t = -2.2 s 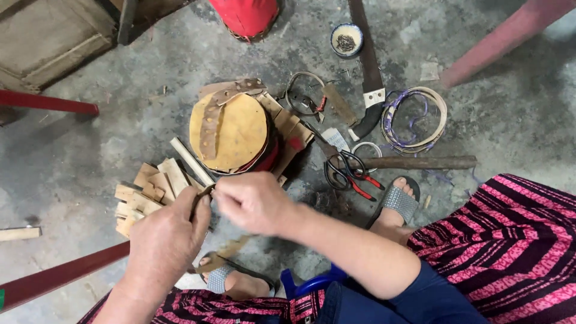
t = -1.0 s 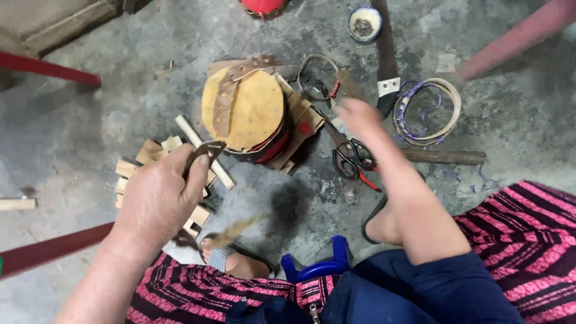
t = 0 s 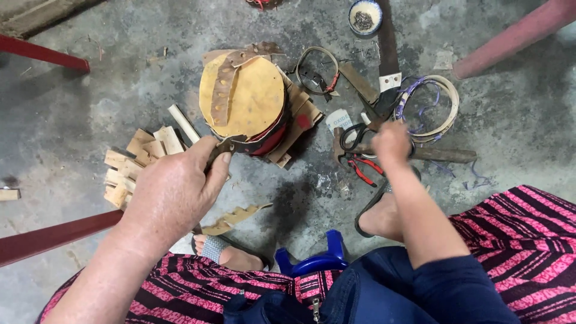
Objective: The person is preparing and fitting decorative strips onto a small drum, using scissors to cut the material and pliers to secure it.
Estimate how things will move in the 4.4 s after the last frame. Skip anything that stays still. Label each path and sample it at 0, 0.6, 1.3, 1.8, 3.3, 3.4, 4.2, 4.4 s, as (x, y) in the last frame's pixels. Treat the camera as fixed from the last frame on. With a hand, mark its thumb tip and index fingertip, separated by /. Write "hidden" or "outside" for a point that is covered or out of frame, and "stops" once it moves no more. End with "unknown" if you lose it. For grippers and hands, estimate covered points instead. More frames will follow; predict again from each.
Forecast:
brown leather strip with nail holes: (207, 229) (205, 217) (211, 216) (222, 220) (257, 137) (258, 135) (238, 138) (249, 143)
black-handled scissors: (367, 133) (352, 136) stops
red-handled pliers: (358, 165) (350, 165) (346, 177) (257, 185) (248, 200) (236, 205) (251, 209) (244, 218)
left hand: (220, 156)/(208, 166) (224, 146)/(211, 158) (237, 140)/(233, 146) (247, 149)/(248, 149) (259, 136)/(250, 146) (261, 136)/(253, 145) (236, 139)/(228, 154) (251, 141)/(239, 153)
right hand: (383, 137)/(385, 132) (357, 174)/(362, 162) (379, 170)/(377, 173) (350, 157)/(329, 158) (323, 179)/(339, 181) (323, 164)/(338, 159) (344, 166)/(326, 162) (340, 173)/(319, 167)

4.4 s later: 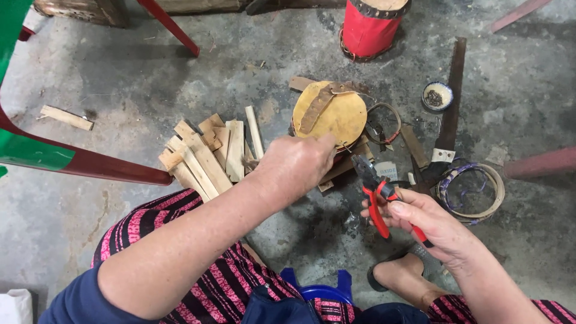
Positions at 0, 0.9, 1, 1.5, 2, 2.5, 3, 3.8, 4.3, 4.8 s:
brown leather strip with nail holes: (338, 148) (346, 149) (346, 150) (347, 145) (274, 231) (278, 107) (241, 196) (239, 166) stops
red-handled pliers: (380, 191) (379, 189) (380, 188) (377, 187) (385, 179) (386, 186) (395, 165) (396, 138) (382, 123) (343, 85)
small red drum with yellow skin: (329, 119) (329, 119) (329, 119) (329, 119) (329, 119) (329, 119) (329, 119) (329, 119) (315, 118) (276, 82)
left hand: (332, 149)/(319, 155) (340, 160)/(329, 163) (340, 156)/(327, 164) (339, 152)/(326, 158) (338, 155)/(324, 162) (270, 113)/(261, 121) (267, 164)/(264, 170) (272, 141)/(262, 120) (312, 111)/(292, 107) (269, 90)/(252, 79)
right hand: (394, 206)/(371, 196) (383, 213)/(385, 222) (380, 207)/(392, 208) (383, 199)/(374, 206) (386, 188)/(402, 192) (394, 195)/(395, 208) (412, 174)/(415, 191) (403, 135)/(400, 148) (390, 110)/(391, 116) (347, 75)/(348, 82)

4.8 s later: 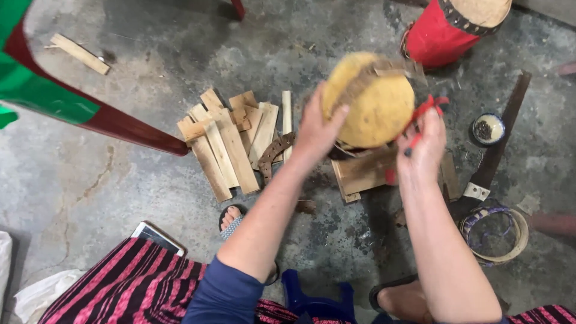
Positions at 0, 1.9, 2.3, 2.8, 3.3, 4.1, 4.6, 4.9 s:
red-handled pliers: (423, 115) (487, 202) (465, 219) (443, 215) (363, 204) (347, 219) (351, 231) (351, 231)
small red drum with yellow skin: (369, 104) (376, 94) stops
right hand: (433, 106)/(430, 113) (492, 197)/(480, 210) (464, 223)/(455, 230) (428, 223)/(425, 226) (358, 213)/(363, 219) (346, 229)/(352, 227) (405, 219)/(413, 219) (406, 228)/(420, 219)

